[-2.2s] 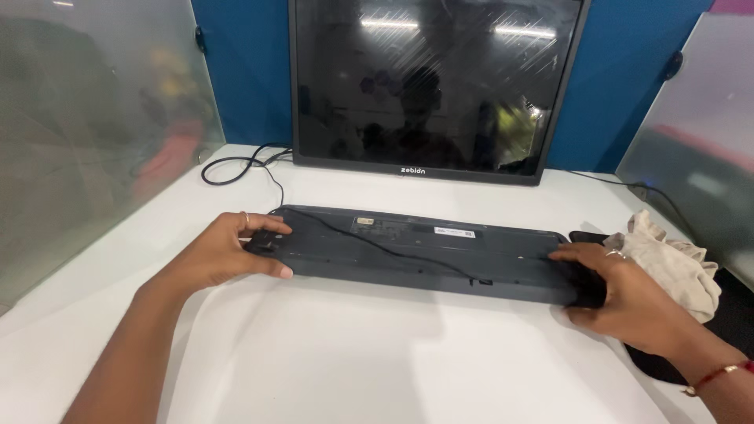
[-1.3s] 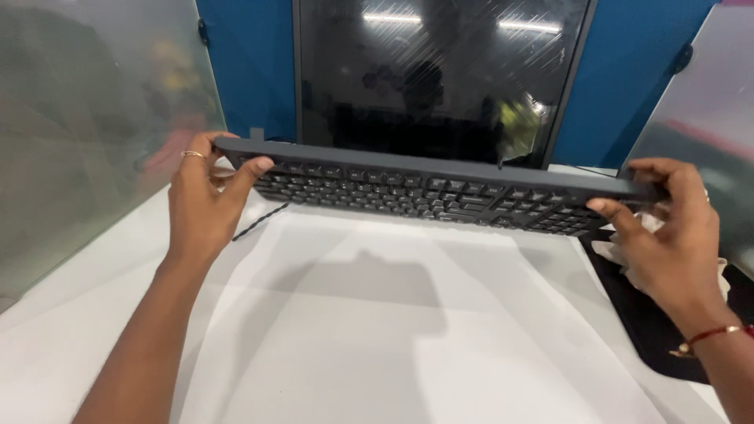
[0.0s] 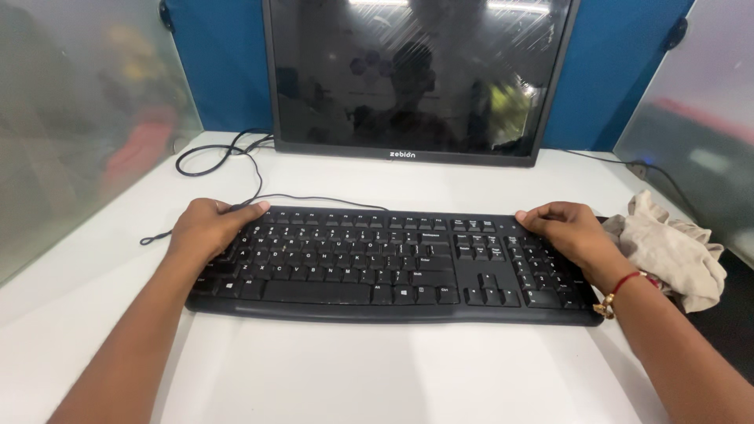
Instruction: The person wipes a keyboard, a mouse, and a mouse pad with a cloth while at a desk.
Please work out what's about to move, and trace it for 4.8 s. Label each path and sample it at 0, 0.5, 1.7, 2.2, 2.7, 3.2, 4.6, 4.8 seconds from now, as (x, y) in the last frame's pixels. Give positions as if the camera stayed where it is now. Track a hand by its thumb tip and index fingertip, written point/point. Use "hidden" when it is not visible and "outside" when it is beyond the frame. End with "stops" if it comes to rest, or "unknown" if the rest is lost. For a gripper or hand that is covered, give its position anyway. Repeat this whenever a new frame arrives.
beige cloth: (666, 250) (666, 250) (421, 174) (389, 169) (331, 219) (354, 211) (451, 212) (456, 210)
left hand: (266, 210)/(243, 236) (269, 210)/(243, 230) (401, 190)/(404, 191) (365, 181)/(368, 180) (325, 219)/(333, 206) (340, 215)/(335, 219) (368, 322)/(356, 212) (365, 323)/(354, 212)
right hand: (519, 218)/(521, 227) (518, 222)/(529, 223) (452, 148)/(436, 155) (411, 198)/(397, 175) (377, 243)/(366, 225) (388, 232)/(385, 211) (487, 219)/(483, 219) (484, 216)/(485, 200)

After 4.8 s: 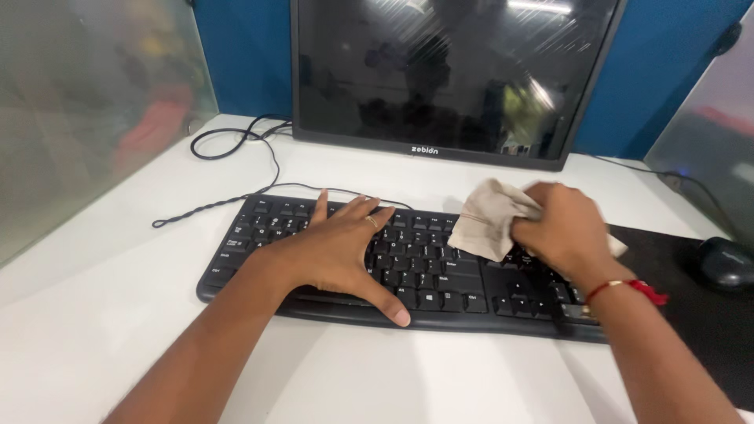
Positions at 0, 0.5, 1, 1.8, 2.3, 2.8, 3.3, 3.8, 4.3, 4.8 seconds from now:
beige cloth: (497, 219) (482, 220) (472, 227) (525, 226) (567, 202) (413, 199) (430, 227) (390, 215) (359, 204) (352, 206)
left hand: (389, 331)/(378, 212) (390, 331)/(378, 211) (414, 352)/(413, 218) (408, 346)/(410, 216) (456, 270)/(425, 194) (385, 199)/(400, 159) (403, 231)/(408, 217) (376, 227)/(386, 211) (337, 215)/(336, 199) (331, 221)/(357, 202)
right hand: (514, 224)/(515, 207) (494, 220)/(493, 210) (476, 234)/(470, 212) (535, 229)/(540, 218) (557, 186)/(560, 187) (481, 194)/(473, 208) (474, 224)/(479, 224) (458, 227)/(473, 228) stops

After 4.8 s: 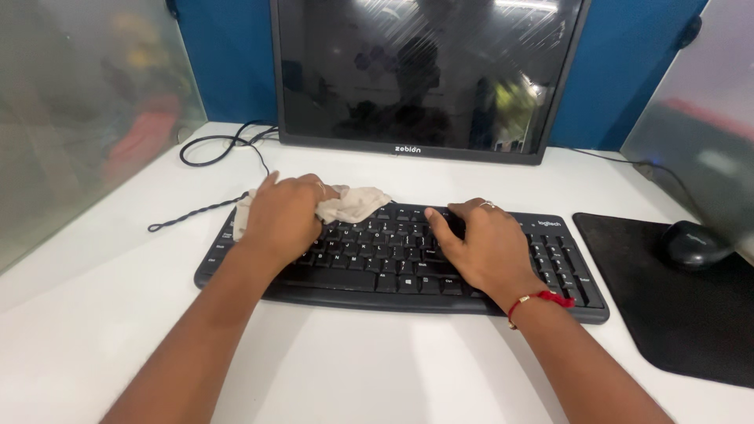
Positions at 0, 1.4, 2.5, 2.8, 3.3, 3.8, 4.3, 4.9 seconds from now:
beige cloth: (333, 204) (304, 201) (282, 196) (276, 198) (304, 201) (271, 192) (318, 211) (382, 267)
left hand: (314, 219)/(338, 200) (317, 212)/(329, 195) (273, 215)/(279, 197) (269, 218)/(275, 192) (296, 215)/(307, 195) (258, 207)/(267, 181) (321, 231)/(332, 203) (366, 306)/(380, 276)
right hand: (430, 215)/(451, 216) (434, 214)/(451, 215) (435, 216)/(451, 213) (435, 216)/(454, 213) (437, 217)/(454, 215) (409, 284)/(447, 223) (421, 322)/(431, 215) (426, 324)/(432, 216)

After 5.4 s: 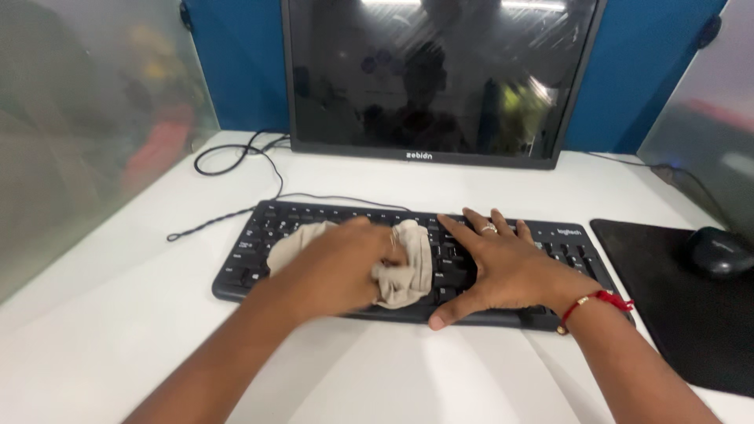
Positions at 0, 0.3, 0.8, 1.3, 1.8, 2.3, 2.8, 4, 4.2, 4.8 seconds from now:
black wired keyboard: (418, 266) (422, 264) (416, 250) stops
beige cloth: (383, 263) (369, 265) (360, 264) (287, 253) (287, 238) (320, 248) (337, 252) (273, 233) (275, 241) (270, 261)
left hand: (372, 290)/(399, 269) (382, 315)/(421, 278) (374, 330)/(429, 278) (321, 304)/(326, 234) (328, 279)/(319, 209) (338, 293)/(372, 243) (346, 297)/(392, 250) (293, 257)/(317, 232) (299, 268)/(320, 242) (299, 293)/(312, 272)
right hand: (440, 330)/(447, 223) (441, 328)/(448, 219) (432, 303)/(442, 228) (453, 260)/(492, 211) (504, 241)/(561, 223) (422, 298)/(429, 241) stops

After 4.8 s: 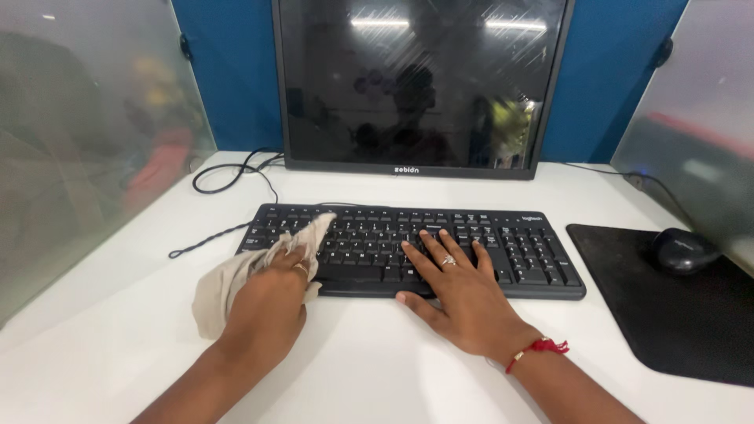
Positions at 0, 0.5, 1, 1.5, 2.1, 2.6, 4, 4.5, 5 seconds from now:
beige cloth: (259, 269) (306, 263) (303, 267) (303, 266) (296, 255) (293, 261) (277, 254) (278, 264) (307, 265)
left hand: (288, 299)/(300, 279) (355, 283)/(355, 256) (344, 296)/(348, 291) (341, 286)/(348, 273) (328, 272)/(336, 248) (336, 285)/(342, 276) (306, 280)/(319, 262) (324, 280)/(326, 263) (341, 285)/(355, 260)

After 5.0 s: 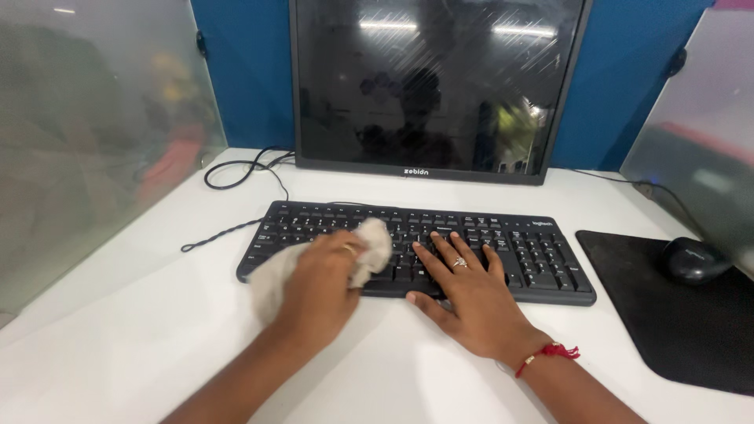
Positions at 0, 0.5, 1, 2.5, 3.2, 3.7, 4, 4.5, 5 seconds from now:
black wired keyboard: (413, 253) (413, 253) (413, 253) (413, 253) (399, 257) (395, 235) (380, 217) (380, 207) (381, 203)
beige cloth: (316, 263) (362, 265) (326, 257) (321, 227) (201, 287) (213, 269) (210, 249) (222, 235) (264, 243)
left hand: (349, 284)/(364, 259) (413, 295)/(430, 282) (363, 283)/(379, 271) (328, 199)/(333, 190) (235, 228)/(229, 250) (240, 219)/(240, 233) (234, 199)/(232, 214) (244, 190)/(239, 204) (297, 186)/(303, 196)
right hand: (415, 297)/(418, 241) (420, 306)/(429, 240) (411, 301)/(428, 245) (409, 284)/(432, 223) (528, 240)/(558, 241) (524, 213)/(526, 222) (499, 198)/(497, 206) (481, 197)/(491, 201) (528, 216)/(554, 195)

